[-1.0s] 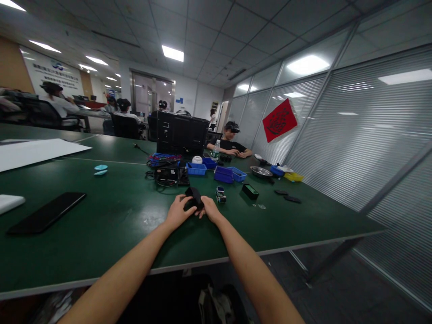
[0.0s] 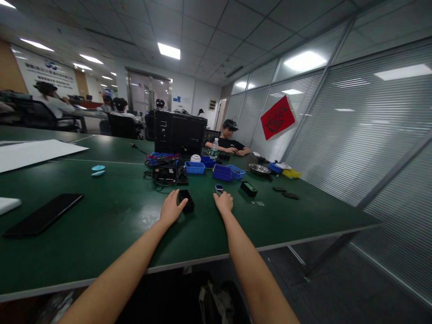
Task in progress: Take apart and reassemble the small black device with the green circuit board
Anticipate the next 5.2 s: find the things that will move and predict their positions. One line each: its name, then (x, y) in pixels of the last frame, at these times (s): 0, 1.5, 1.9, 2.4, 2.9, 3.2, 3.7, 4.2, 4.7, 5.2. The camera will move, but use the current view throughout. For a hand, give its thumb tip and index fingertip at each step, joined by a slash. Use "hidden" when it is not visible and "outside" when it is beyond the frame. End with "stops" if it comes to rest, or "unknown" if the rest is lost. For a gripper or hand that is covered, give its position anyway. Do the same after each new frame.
small black device casing: (186, 200) (187, 201) (190, 204) (192, 205) (194, 206) (194, 207) (194, 205) (199, 198) (215, 192) (208, 192)
green circuit board with small screen: (219, 191) (205, 195) (205, 196) (206, 197) (203, 187) (196, 194) (194, 200) (200, 196) (216, 190) hidden
left hand: (185, 199)/(180, 191) (184, 205)/(187, 202) (186, 205)/(186, 198) (189, 211)/(186, 192) (189, 212)/(188, 198) (188, 211)/(187, 198) (188, 212)/(187, 198) (185, 207)/(184, 196) stops
right hand: (216, 194)/(222, 194) (209, 195)/(211, 194) (204, 202)/(207, 194) (207, 204)/(209, 199) (208, 193)/(205, 188) (200, 200)/(200, 192) (197, 206)/(197, 197) (202, 204)/(206, 196) (215, 192)/(220, 194) (209, 198)/(215, 190)

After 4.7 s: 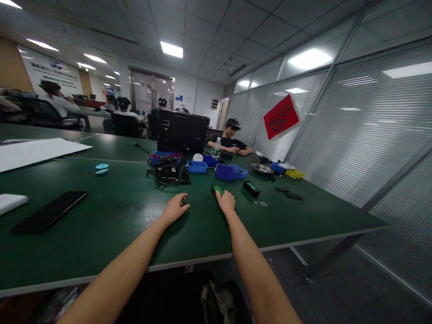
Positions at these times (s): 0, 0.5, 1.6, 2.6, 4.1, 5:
small black device casing: (217, 192) (210, 192) (204, 196) (186, 195) (97, 191) (161, 197)
left hand: (188, 206)/(187, 196) (188, 206)/(187, 196) (188, 205)/(187, 196) (184, 203)/(180, 188) (102, 194)/(80, 188) (161, 201)/(155, 191)
right hand: (217, 192)/(222, 193) (211, 197)/(217, 189) (205, 194)/(208, 192) (205, 196)/(202, 196) stops

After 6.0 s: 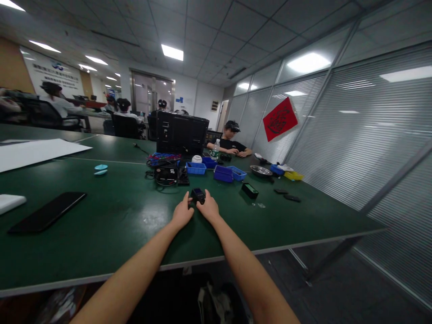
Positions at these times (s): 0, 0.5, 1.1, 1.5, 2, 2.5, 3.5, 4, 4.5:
small black device casing: (198, 196) (225, 192) (222, 192) (225, 182) (194, 199) (196, 201) (196, 201) (196, 200) (201, 207)
green circuit board with small screen: hidden hidden hidden (217, 193) (217, 193) (217, 193) (209, 194) (207, 195) (206, 196)
left hand: (191, 209)/(189, 191) (191, 208)/(188, 192) (191, 208)/(190, 193) (192, 207)/(190, 194) (197, 207)/(199, 202) (199, 208)/(198, 201) (197, 207)/(198, 201) (197, 206)/(188, 191) (197, 212)/(192, 194)
right hand: (199, 202)/(207, 190) (221, 193)/(232, 191) (219, 197)/(225, 195) (223, 187)/(227, 185) (201, 198)/(198, 203) (223, 191)/(223, 195) (210, 198)/(215, 193) (207, 200)/(210, 194) (209, 201)/(211, 194)

